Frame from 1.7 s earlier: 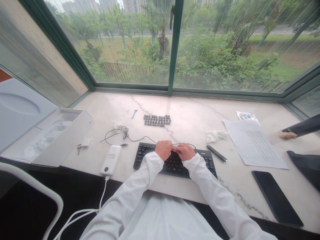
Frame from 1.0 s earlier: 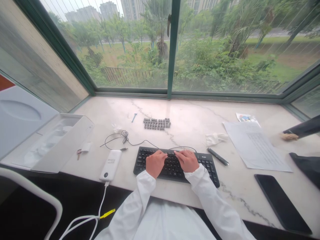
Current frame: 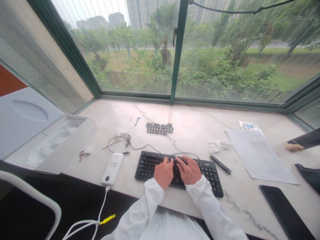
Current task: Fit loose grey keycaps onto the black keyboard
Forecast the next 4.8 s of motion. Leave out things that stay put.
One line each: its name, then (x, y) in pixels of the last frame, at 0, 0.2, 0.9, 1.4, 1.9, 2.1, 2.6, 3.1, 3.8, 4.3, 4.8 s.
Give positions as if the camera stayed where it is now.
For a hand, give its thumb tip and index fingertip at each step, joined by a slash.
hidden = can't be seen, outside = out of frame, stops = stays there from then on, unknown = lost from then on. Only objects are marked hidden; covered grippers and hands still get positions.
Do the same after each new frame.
grey keycap: (171, 125) (171, 125) (171, 125) (171, 125) (169, 125) (168, 123) (175, 138) (178, 158) stops
left hand: (172, 164)/(173, 159) (173, 164)/(174, 158) (163, 183)/(165, 182) (161, 182)/(162, 185) (162, 182)/(163, 185) (162, 182)/(163, 185) (162, 183)/(163, 187) (164, 184)/(163, 188) stops
right hand: (179, 164)/(176, 158) (179, 165)/(176, 159) (184, 141)/(183, 140) (172, 123)/(172, 124) (167, 123)/(168, 121) (167, 121)/(168, 121) (175, 137)/(176, 137) (179, 158)/(178, 158) stops

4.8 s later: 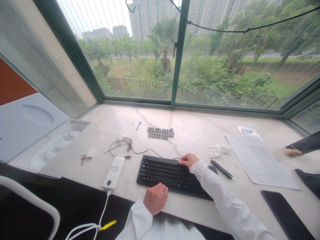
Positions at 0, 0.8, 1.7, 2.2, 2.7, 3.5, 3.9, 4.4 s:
left hand: (165, 189)/(164, 195) (168, 187)/(168, 192) (179, 173)/(179, 163) (180, 173)/(180, 163) (180, 172)/(179, 164) (180, 171)/(180, 164) (181, 172)/(179, 164) (176, 184)/(179, 176)
right hand: (179, 162)/(180, 163) (180, 163)/(181, 163) (181, 163)/(181, 163) (180, 163)/(182, 164) (180, 163)/(182, 164) (180, 163)/(182, 163) (182, 163)/(183, 163) (190, 160)/(190, 162)

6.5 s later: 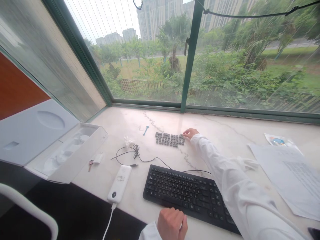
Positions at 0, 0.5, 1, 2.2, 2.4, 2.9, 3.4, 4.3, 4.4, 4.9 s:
grey keycap: (182, 135) (181, 135) (183, 134) (195, 178) (195, 179) (196, 179) (197, 179) (196, 179) hidden hidden
left hand: (183, 217)/(181, 225) (183, 216)/(180, 225) (183, 217)/(180, 225) (197, 184)/(196, 178) (197, 182)/(195, 180) (197, 181)/(196, 180) (196, 181)/(196, 182) (195, 184)/(197, 181) (191, 186)/(194, 181) (170, 212)/(167, 224)
right hand: (183, 135)/(184, 134) (182, 134)/(182, 134) (183, 133)/(183, 132) (196, 179)/(197, 178) (196, 179)/(197, 178) (197, 179)/(197, 178) (197, 179)/(199, 177) (199, 178)/(202, 178) (203, 176)/(206, 177) (208, 187)/(208, 187)

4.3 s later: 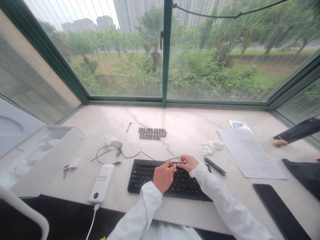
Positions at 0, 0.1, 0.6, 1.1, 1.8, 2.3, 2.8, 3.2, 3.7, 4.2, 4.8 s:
grey keycap: (164, 130) (164, 130) (164, 130) (164, 130) (165, 129) (163, 130) (174, 148) (175, 170) stops
left hand: (175, 169)/(177, 166) (171, 172)/(174, 167) (153, 198)/(151, 210) (143, 204)/(147, 211) (145, 203)/(150, 205) (146, 203)/(152, 206) (149, 199)/(153, 201) (175, 176)/(174, 171) (176, 173)/(176, 170) (176, 172)/(175, 169) (175, 170)/(176, 169)
right hand: (179, 164)/(182, 164) (182, 162)/(184, 162) (186, 170)/(186, 170) (176, 138)/(176, 138) (166, 128)/(167, 129) (165, 128)/(169, 129) (176, 146)/(178, 148) (178, 168)/(179, 170) (179, 170)/(180, 173) (181, 171)/(179, 169) (179, 170)/(178, 169)

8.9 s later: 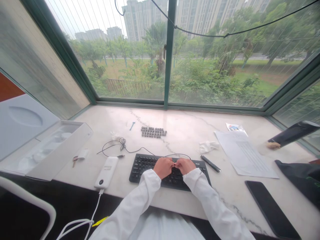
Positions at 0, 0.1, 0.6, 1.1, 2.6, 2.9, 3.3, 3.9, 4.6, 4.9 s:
left hand: (173, 165)/(173, 168) (173, 165)/(173, 169) (173, 164)/(175, 164) (174, 166)/(174, 167) (172, 166)/(174, 164) stops

